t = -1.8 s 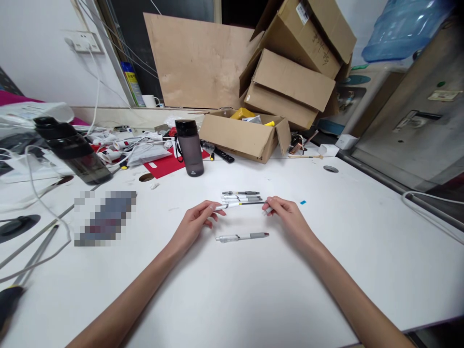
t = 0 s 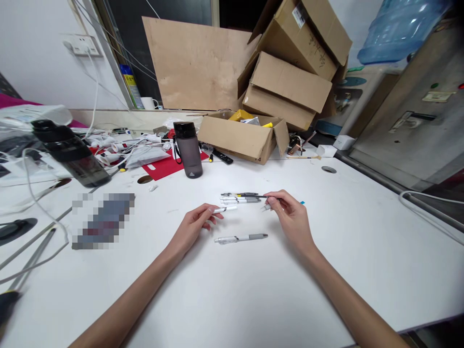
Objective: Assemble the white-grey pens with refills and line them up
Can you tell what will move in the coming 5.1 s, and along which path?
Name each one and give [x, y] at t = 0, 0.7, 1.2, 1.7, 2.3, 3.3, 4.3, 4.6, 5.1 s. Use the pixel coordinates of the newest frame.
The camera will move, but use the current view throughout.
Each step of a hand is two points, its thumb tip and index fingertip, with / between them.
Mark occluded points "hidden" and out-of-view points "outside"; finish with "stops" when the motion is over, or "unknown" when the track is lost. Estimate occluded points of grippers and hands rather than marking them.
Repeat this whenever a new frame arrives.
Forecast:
black ink refill: [252, 195] [253, 197] [263, 199] [262, 198] [260, 195] [250, 194] [254, 203] [249, 208] [249, 210]
grey pen grip section: [268, 207] [276, 213] [285, 213] [286, 213] [284, 211] [275, 215] [278, 216] [266, 221] [263, 223]
left hand: [214, 206]/[222, 212] [215, 207]/[222, 213] [215, 207]/[223, 213] [215, 207]/[222, 213] [215, 207]/[222, 213] [214, 206]/[221, 211] [214, 205]/[220, 210] [219, 209]/[225, 213] [222, 213]/[227, 212]
right hand: [271, 198]/[265, 198] [271, 193]/[265, 209] [278, 190]/[279, 214] [278, 190]/[279, 213] [276, 192]/[274, 209] [268, 198]/[264, 207] [270, 196]/[273, 215] [260, 205]/[260, 216] [258, 206]/[254, 206]

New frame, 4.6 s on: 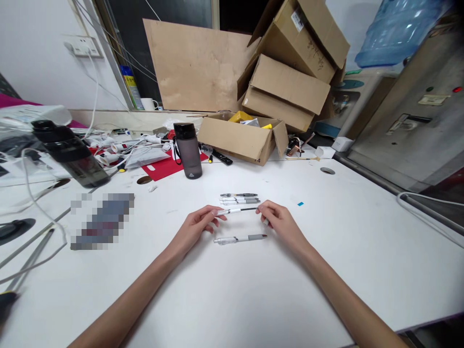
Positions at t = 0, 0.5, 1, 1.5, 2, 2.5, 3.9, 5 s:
white-grey pen barrel: [229, 211] [231, 213] [226, 208] [225, 209] [228, 211] [233, 216] stops
grey pen grip section: [265, 221] [263, 223] [269, 201] [267, 204] [263, 206] [253, 213] [251, 214] [251, 217]
right hand: [259, 206]/[260, 217] [257, 207]/[253, 207] [268, 199]/[270, 195] [266, 200]/[268, 196] [262, 204]/[262, 200] [254, 210]/[254, 211] [259, 208]/[253, 208] [256, 210]/[251, 212]

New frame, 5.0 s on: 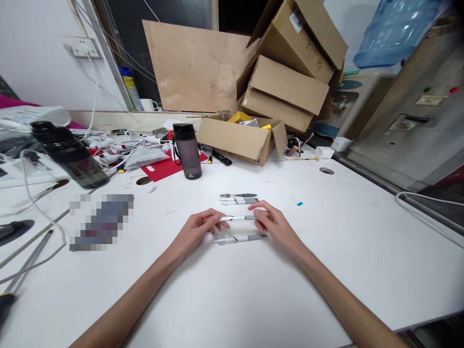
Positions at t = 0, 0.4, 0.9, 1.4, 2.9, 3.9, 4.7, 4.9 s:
white-grey pen barrel: [234, 218] [233, 217] [234, 220] [234, 219] [234, 228] [290, 208] stops
grey pen grip section: [250, 217] [249, 217] [249, 219] [249, 219] hidden [275, 219] stops
left hand: [222, 214]/[228, 221] [222, 213]/[227, 221] [222, 216]/[228, 222] [222, 215]/[228, 221] [230, 227]/[234, 230] [224, 219]/[228, 223] stops
right hand: [255, 210]/[250, 212] [254, 212]/[249, 212] [254, 212]/[249, 216] [254, 215]/[249, 216] [242, 218]/[237, 223] [306, 191]/[308, 192] [309, 192]/[309, 189] [307, 192]/[306, 187]

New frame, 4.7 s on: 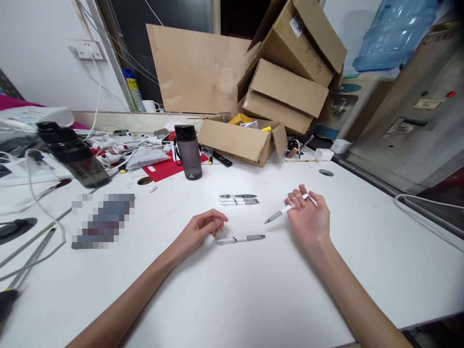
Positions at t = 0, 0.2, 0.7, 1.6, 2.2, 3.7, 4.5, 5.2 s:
white-grey pen barrel: [288, 208] [286, 209] [286, 208] [285, 208] [285, 208] [240, 225] [234, 206] [235, 230]
grey pen grip section: [273, 217] [271, 218] [270, 216] [271, 219] [270, 218] [254, 224] [251, 206] [251, 229]
left hand: [223, 220]/[228, 223] [223, 221]/[228, 223] [230, 241]/[234, 233] [228, 247]/[235, 240] [228, 247]/[235, 241] [231, 232]/[235, 223] [214, 207]/[212, 213] [220, 231]/[221, 232]
right hand: [307, 193]/[307, 190] [305, 193]/[305, 188] [304, 193]/[305, 190] [302, 191]/[301, 188] [303, 192]/[304, 188] [244, 228]/[240, 228] [262, 203]/[255, 206] [254, 229]/[253, 233]

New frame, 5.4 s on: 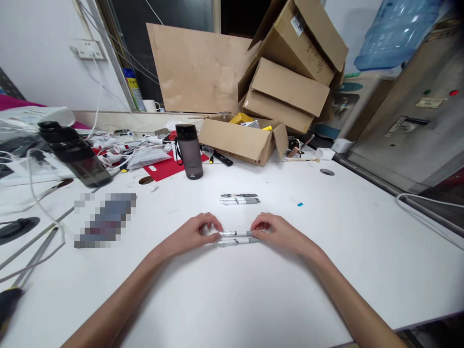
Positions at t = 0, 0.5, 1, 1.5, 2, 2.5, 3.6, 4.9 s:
white-grey pen barrel: [237, 203] [237, 203] [237, 203] [237, 203] [238, 202] [233, 214] [231, 216] [230, 219]
grey pen grip section: [253, 202] [253, 202] [253, 202] [253, 202] [257, 206] [252, 213] [248, 215] [248, 218]
left hand: [220, 234]/[223, 233] [221, 236]/[223, 235] [221, 222]/[222, 218] [216, 204]/[219, 202] [217, 208]/[220, 199] [223, 218]/[223, 216] [219, 211]/[210, 231] [220, 212]/[217, 233]
right hand: [254, 232]/[252, 235] [255, 232]/[252, 237] [258, 221]/[254, 225] [262, 213]/[260, 202] [259, 212]/[257, 204] [257, 215]/[249, 218] [253, 217]/[248, 219] [252, 215]/[247, 215]

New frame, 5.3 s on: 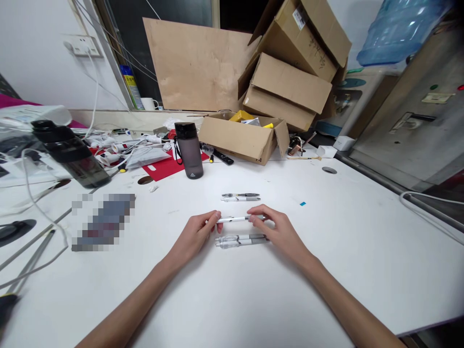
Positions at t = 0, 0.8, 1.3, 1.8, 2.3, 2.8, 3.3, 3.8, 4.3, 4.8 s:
white-grey pen barrel: [232, 219] [227, 214] [229, 216] [224, 209] [224, 210] [228, 214] stops
black ink refill: hidden [250, 208] [249, 214] [255, 203] [257, 197] [252, 200] [251, 199] [250, 199] [251, 199] [254, 201]
grey pen grip section: [254, 217] [273, 202] [267, 214] [272, 210] [277, 203] [274, 203] [274, 203] [273, 204] [267, 208] [272, 214]
left hand: [221, 213]/[219, 234] [216, 210]/[220, 228] [218, 212]/[221, 231] [213, 207]/[217, 225] [214, 208]/[218, 226] [218, 210]/[221, 228] stops
right hand: [253, 217]/[248, 218] [271, 203]/[268, 202] [259, 212]/[258, 221] [273, 202]/[271, 210] [275, 201]/[270, 202] [271, 203]/[265, 202] [270, 203]/[265, 202] [269, 203]/[263, 203] [269, 202]/[265, 207] [275, 198]/[269, 215]

